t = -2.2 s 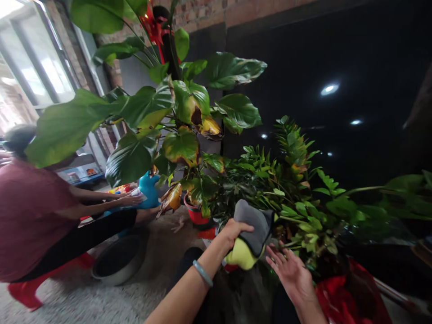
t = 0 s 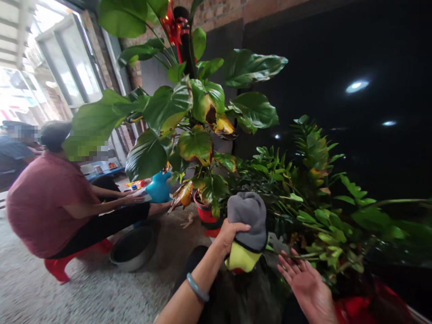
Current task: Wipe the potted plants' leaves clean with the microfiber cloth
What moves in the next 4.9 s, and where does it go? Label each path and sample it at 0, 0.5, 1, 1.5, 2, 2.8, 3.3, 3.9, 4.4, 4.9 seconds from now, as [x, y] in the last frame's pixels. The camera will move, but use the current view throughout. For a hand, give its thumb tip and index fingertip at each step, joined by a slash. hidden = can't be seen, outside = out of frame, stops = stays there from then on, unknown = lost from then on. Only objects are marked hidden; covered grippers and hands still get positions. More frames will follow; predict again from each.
gray and yellow microfiber cloth: [247, 230] [264, 234] [269, 215] [267, 197] [259, 200] [232, 236] [229, 214] [244, 210] [267, 212] [272, 226]
left hand: [252, 225]/[249, 215] [266, 228]/[264, 218] [264, 214]/[262, 208] [259, 202]/[257, 195] [249, 204]/[251, 199] [229, 229]/[232, 227] [228, 209]/[224, 205] [243, 206]/[243, 202] [261, 212]/[261, 205] unknown

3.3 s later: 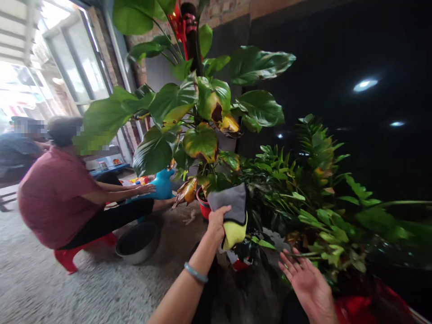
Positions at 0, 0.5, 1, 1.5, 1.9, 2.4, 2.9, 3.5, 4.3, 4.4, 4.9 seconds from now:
gray and yellow microfiber cloth: [232, 212] [247, 208] [270, 209] [276, 224] [280, 238] [272, 250] [262, 248] [251, 245] [246, 206] [240, 191] [250, 251]
left hand: [231, 207]/[227, 203] [246, 204]/[246, 200] [265, 209]/[264, 203] unknown
right hand: [306, 256]/[295, 251] [306, 257]/[295, 250] [309, 256]/[297, 250] [308, 256]/[296, 250] [307, 259]/[302, 259] [307, 259]/[299, 255] [308, 260]/[296, 253] [307, 257]/[296, 254] [309, 258]/[295, 252] [309, 258]/[296, 252] [288, 267]/[276, 267]

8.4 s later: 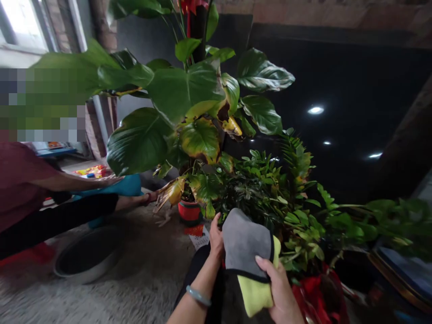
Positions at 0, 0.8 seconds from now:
gray and yellow microfiber cloth: [250, 257] [263, 287]
left hand: [229, 225]/[222, 214] [234, 233]/[242, 247]
right hand: [258, 254]/[261, 252] [278, 286]/[274, 270]

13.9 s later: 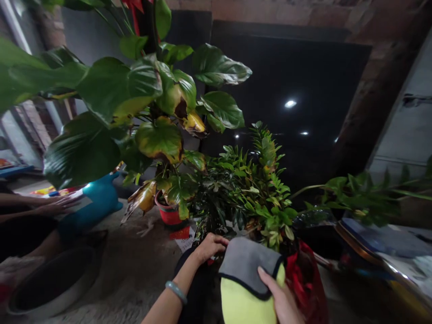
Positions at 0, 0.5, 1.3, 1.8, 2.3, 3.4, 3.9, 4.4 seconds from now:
gray and yellow microfiber cloth: [249, 279] [250, 263] [311, 219] [293, 226] [271, 240] [223, 213] [239, 209] [207, 264]
left hand: [224, 251]/[231, 249] [227, 250]/[231, 252] [227, 247]/[231, 246] [224, 249]/[229, 248] [218, 240]/[217, 233] [203, 228]/[206, 226] [200, 222]/[203, 225] unknown
right hand: [261, 264]/[260, 258] [257, 251]/[255, 252] [292, 244]/[296, 231] [292, 244]/[295, 228] [274, 240]/[274, 234] [218, 209]/[222, 206] [236, 207]/[242, 201] [215, 258]/[217, 254]

